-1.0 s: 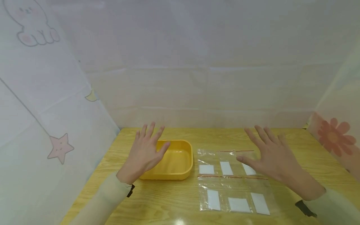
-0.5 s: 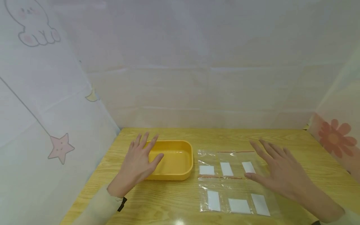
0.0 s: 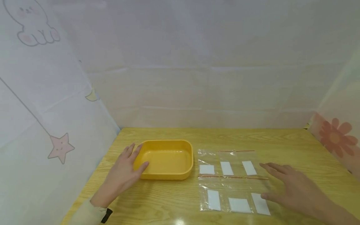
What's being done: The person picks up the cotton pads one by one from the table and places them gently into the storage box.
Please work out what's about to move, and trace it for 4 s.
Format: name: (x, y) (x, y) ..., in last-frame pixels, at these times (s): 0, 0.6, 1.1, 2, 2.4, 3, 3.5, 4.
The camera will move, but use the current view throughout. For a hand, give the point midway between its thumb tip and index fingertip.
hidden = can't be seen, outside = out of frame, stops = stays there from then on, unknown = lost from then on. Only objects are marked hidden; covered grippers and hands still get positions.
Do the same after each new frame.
clear zip bag with white cotton pad: (258, 198) (258, 198) (259, 196) (261, 197) (263, 197) (262, 195) (250, 174) (205, 150)
left hand: (148, 154) (142, 163) (141, 162) unknown
right hand: (266, 181) (274, 203) (270, 199) (272, 201) (268, 200) (270, 198) (254, 172) (209, 150)

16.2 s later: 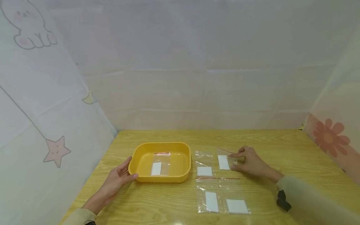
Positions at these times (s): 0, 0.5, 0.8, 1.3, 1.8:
clear zip bag with white cotton pad: (227, 159) (226, 159) (226, 160) (221, 146) hidden
right hand: (234, 163) (233, 157) (232, 157) (227, 145) unknown

